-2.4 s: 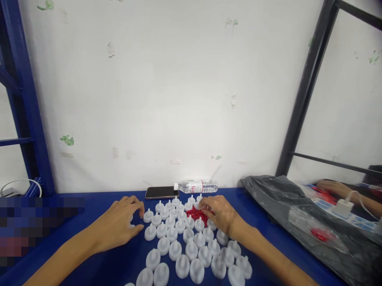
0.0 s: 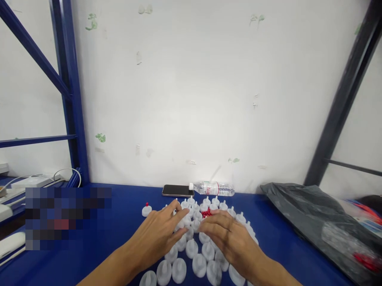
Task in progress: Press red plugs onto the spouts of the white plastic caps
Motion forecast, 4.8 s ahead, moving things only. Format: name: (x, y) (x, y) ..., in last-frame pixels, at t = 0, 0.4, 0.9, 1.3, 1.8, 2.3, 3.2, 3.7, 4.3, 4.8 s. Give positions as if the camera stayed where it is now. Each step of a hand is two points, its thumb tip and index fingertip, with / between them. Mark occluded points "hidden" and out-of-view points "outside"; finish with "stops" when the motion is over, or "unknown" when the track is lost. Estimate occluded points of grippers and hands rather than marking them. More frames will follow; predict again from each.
white plastic spout cap: (181, 222) (190, 227) (193, 229) (197, 232) (198, 231) (186, 220) (159, 219) hidden hidden hidden
white plastic spout cap: (169, 226) (169, 226) (169, 226) (169, 226) (169, 226) (169, 226) (169, 226) (168, 227) (176, 214) (178, 214)
left hand: (183, 227)/(189, 212) (188, 234)/(195, 218) (193, 241)/(203, 220) (200, 251)/(201, 223) (194, 254)/(207, 233) (182, 234)/(195, 216) (153, 208)/(159, 210) (170, 228)/(169, 223) (173, 217)/(179, 210) (176, 218)/(183, 208)
right hand: (212, 230)/(199, 230) (212, 235)/(199, 235) (210, 244)/(199, 239) (212, 249)/(199, 246) (209, 255)/(193, 253) (214, 240)/(198, 236) (222, 211)/(220, 215) (222, 217)/(219, 219) (220, 217)/(220, 220) (222, 223)/(220, 225)

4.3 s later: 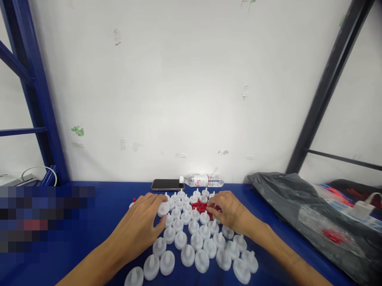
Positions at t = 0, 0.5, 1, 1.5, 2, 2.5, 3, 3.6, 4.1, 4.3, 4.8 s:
white plastic spout cap: (164, 209) (166, 208) (169, 212) (179, 221) (182, 217) (185, 224) (165, 205) (156, 223) hidden hidden hidden
white plastic spout cap: (168, 221) (168, 221) (168, 221) (168, 221) (168, 221) (168, 221) (168, 221) (168, 221) (168, 221) (167, 220) (167, 213)
small red plug: hidden hidden hidden hidden (192, 221) (189, 239) (168, 209) hidden hidden hidden hidden
left hand: (161, 212)/(167, 204) (164, 213)/(171, 203) (167, 215)/(174, 205) (179, 226)/(185, 215) (179, 224)/(184, 207) (187, 242)/(188, 213) (172, 211)/(172, 199) (162, 214)/(162, 226) (148, 214)/(159, 215) (159, 215)/(165, 216) (165, 216)/(171, 210)
right hand: (209, 208)/(208, 211) (210, 213)/(208, 215) (202, 205)/(201, 204) (192, 222)/(190, 219) (191, 226)/(191, 219) (195, 236)/(186, 235) (208, 196)/(205, 197) (211, 211)/(208, 216) (210, 206)/(206, 209) (207, 205)/(205, 206) (205, 200)/(202, 201)

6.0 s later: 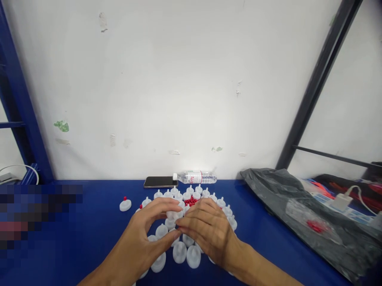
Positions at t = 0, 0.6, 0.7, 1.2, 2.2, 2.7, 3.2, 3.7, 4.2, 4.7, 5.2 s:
white plastic spout cap: (174, 213) (173, 224) (173, 226) (150, 198) (131, 211) (122, 217) stops
white plastic spout cap: (161, 233) (161, 233) (161, 233) (161, 233) (161, 233) (162, 233) (160, 223) (158, 213) (153, 207) (167, 214) (170, 223)
small red plug: hidden hidden hidden (151, 203) (132, 207) (123, 209) stops
left hand: (177, 227)/(179, 211) (178, 238)/(182, 212) (178, 245)/(183, 211) (157, 203)/(161, 194) (126, 202)/(132, 209) (164, 225)/(166, 229) unknown
right hand: (181, 229)/(176, 225) (182, 235)/(172, 234) (182, 238)/(172, 236) (204, 190)/(199, 185) (201, 206)/(198, 210) (203, 205)/(198, 210) (202, 205)/(201, 205) (204, 210)/(203, 212) (202, 197)/(199, 197) (186, 210)/(189, 212) (181, 221)/(185, 222)

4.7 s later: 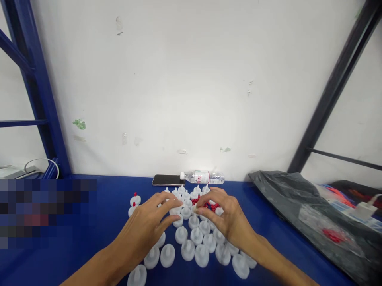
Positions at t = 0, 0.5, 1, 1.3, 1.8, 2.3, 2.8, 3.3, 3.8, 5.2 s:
white plastic spout cap: (176, 211) (180, 220) (183, 224) (184, 227) (168, 209) (170, 218) (165, 220) hidden hidden hidden
left hand: (177, 213)/(182, 206) (186, 227)/(190, 215) (192, 228)/(189, 205) (189, 242)/(194, 213) (177, 213)/(177, 203) (179, 220)/(182, 220) (173, 216)/(179, 220) (169, 215)/(175, 217) (174, 218)/(182, 217) (189, 232)/(190, 219)
right hand: (196, 208)/(198, 210) (191, 218)/(195, 219) (195, 229)/(189, 227) (193, 237)/(183, 236) (206, 209)/(200, 210) (211, 196)/(204, 196) (209, 207)/(207, 208) (208, 206)/(205, 206) (206, 204)/(204, 207) (190, 226)/(190, 213)

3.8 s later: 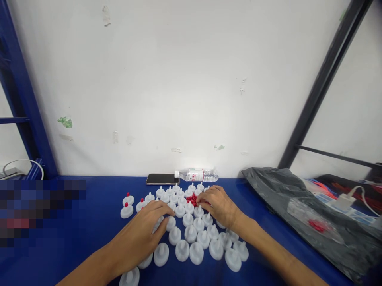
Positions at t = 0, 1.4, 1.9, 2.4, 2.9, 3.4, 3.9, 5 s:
white plastic spout cap: (169, 223) (174, 222) (178, 210) (179, 219) (157, 196) (145, 210) hidden hidden
white plastic spout cap: (175, 235) (175, 235) (175, 235) (175, 235) (175, 235) (175, 235) (175, 235) (171, 220)
small red plug: hidden (187, 218) (177, 212) (168, 207) (159, 202) hidden hidden hidden
left hand: (168, 217)/(176, 216) (183, 230)/(183, 217) (184, 219)/(181, 200) (188, 235)/(188, 212) (166, 200)/(166, 189) (151, 200)/(150, 210) (144, 206)/(152, 210) (170, 214)/(177, 216)
right hand: (200, 202)/(198, 205) (184, 224)/(183, 212) (187, 225)/(183, 219) (185, 230)/(178, 231) (208, 188)/(202, 187) (206, 202)/(205, 205) (205, 202)/(205, 210) (198, 202)/(197, 203)

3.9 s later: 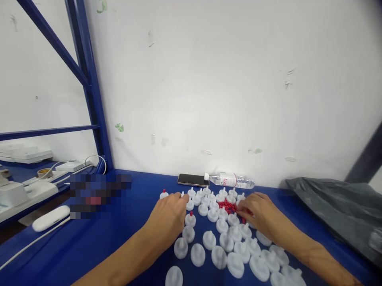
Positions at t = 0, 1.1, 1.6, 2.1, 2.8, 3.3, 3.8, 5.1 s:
white plastic spout cap: (209, 240) (208, 222) (210, 226) (213, 226) (213, 230) (245, 192) (259, 200) hidden
white plastic spout cap: (188, 234) hidden hidden hidden hidden hidden (190, 231) (198, 204)
small red plug: hidden (230, 208) (222, 224) (225, 228) hidden hidden hidden hidden
left hand: (181, 203)/(187, 208) (207, 215)/(215, 219) (222, 234)/(217, 223) (225, 230)/(221, 219) (228, 261)/(226, 232) (208, 212)/(210, 207) (193, 220)/(192, 228) (202, 208)/(202, 207)
right hand: (241, 209)/(241, 218) (235, 208)/(234, 209) (218, 229)/(222, 226) (221, 232)/(221, 228) (224, 247)/(217, 246) (253, 191)/(250, 187) (265, 192)/(256, 193) (241, 209)/(237, 210)

